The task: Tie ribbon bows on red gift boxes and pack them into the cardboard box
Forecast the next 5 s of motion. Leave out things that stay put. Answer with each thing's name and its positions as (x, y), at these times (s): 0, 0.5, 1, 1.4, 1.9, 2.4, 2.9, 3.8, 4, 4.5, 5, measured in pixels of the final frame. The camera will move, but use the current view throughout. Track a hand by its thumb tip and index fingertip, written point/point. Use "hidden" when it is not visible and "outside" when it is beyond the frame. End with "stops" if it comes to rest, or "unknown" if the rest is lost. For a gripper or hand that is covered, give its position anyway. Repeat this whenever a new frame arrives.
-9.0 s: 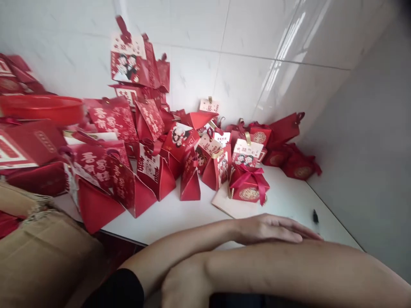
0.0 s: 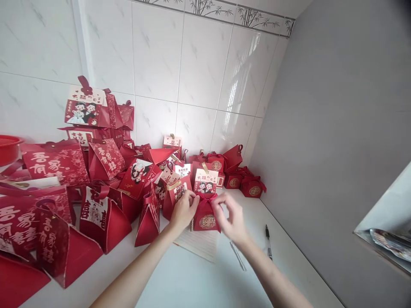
red gift box with ribbon bow and gold cord handle: (207, 215) (208, 214) (209, 206) (212, 204) (212, 204) (212, 206) (212, 206) (212, 205) (211, 205) (203, 210) (201, 215)
left hand: (196, 197)/(194, 200) (198, 204)/(193, 213) (195, 204)/(191, 212) (199, 208)/(195, 215) (202, 215)/(198, 221) (199, 217)/(196, 222) (199, 219)/(196, 223) (200, 217)/(196, 223) (200, 217)/(196, 224) (189, 199)/(184, 209) (192, 202)/(188, 205)
right hand: (214, 209)/(213, 212) (214, 218)/(214, 195) (210, 219)/(220, 192) (211, 218)/(223, 192) (212, 218)/(222, 192) (212, 219)/(222, 193) (212, 218)/(222, 194) (212, 219)/(221, 192) (213, 219)/(221, 192) (206, 226)/(216, 195) (214, 232)/(210, 199)

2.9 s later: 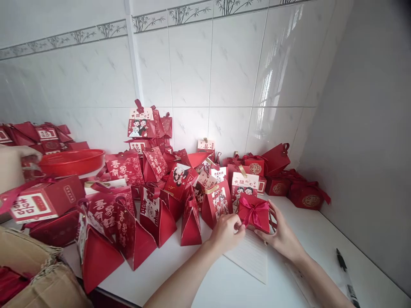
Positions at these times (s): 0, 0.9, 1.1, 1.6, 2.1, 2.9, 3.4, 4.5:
red gift box with ribbon bow and gold cord handle: (254, 213) (255, 212) (254, 212) (246, 217) (244, 222) stops
left hand: (241, 226)/(239, 230) (242, 224)/(239, 230) (242, 224)/(239, 231) (230, 203)/(225, 214) (234, 208)/(228, 210) (234, 207)/(228, 215) stops
right hand: (257, 227)/(267, 200) (257, 228)/(266, 199) (257, 228)/(266, 199) (251, 236)/(260, 202) (265, 246)/(254, 205) (258, 218)/(261, 222) (258, 218)/(266, 232) (260, 218)/(266, 229)

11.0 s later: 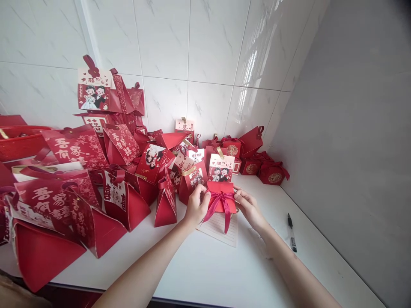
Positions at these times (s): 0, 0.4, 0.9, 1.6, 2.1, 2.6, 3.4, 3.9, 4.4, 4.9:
red gift box with ribbon bow and gold cord handle: (222, 198) (221, 198) (220, 197) (223, 195) (224, 194) (228, 195) (229, 195) (238, 187) (239, 190) (232, 192)
left hand: (209, 192)/(205, 197) (207, 190)/(205, 195) (207, 189)/(205, 195) (214, 192)/(211, 197) (232, 211)/(230, 212) (233, 220)/(232, 221) (231, 219)/(233, 211) (203, 181)/(211, 174) (232, 204)/(212, 170) (198, 178)/(202, 172)
right hand: (234, 194)/(238, 204) (235, 194)/(237, 203) (234, 193)/(236, 203) (224, 209)/(234, 178) (220, 212)/(247, 180) (223, 217)/(253, 183) (223, 218)/(252, 182) (247, 185)/(231, 186) (241, 189)/(229, 187) (243, 195)/(240, 181)

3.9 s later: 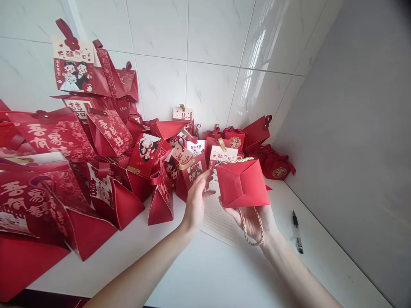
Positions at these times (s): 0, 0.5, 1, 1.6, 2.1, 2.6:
red gift box with ribbon bow and gold cord handle: (242, 184) (244, 187) (236, 190) (237, 195) (239, 198) (239, 199)
left hand: (203, 177)/(212, 168) (237, 205)/(214, 164) (197, 173)/(202, 166) (225, 199)/(225, 200) (234, 218)/(237, 227) (235, 219)/(240, 230)
right hand: (253, 182)/(235, 182) (245, 186)/(232, 183) (249, 193)/(245, 177) (233, 207)/(254, 185) (233, 214)/(258, 189) (234, 214)/(258, 189)

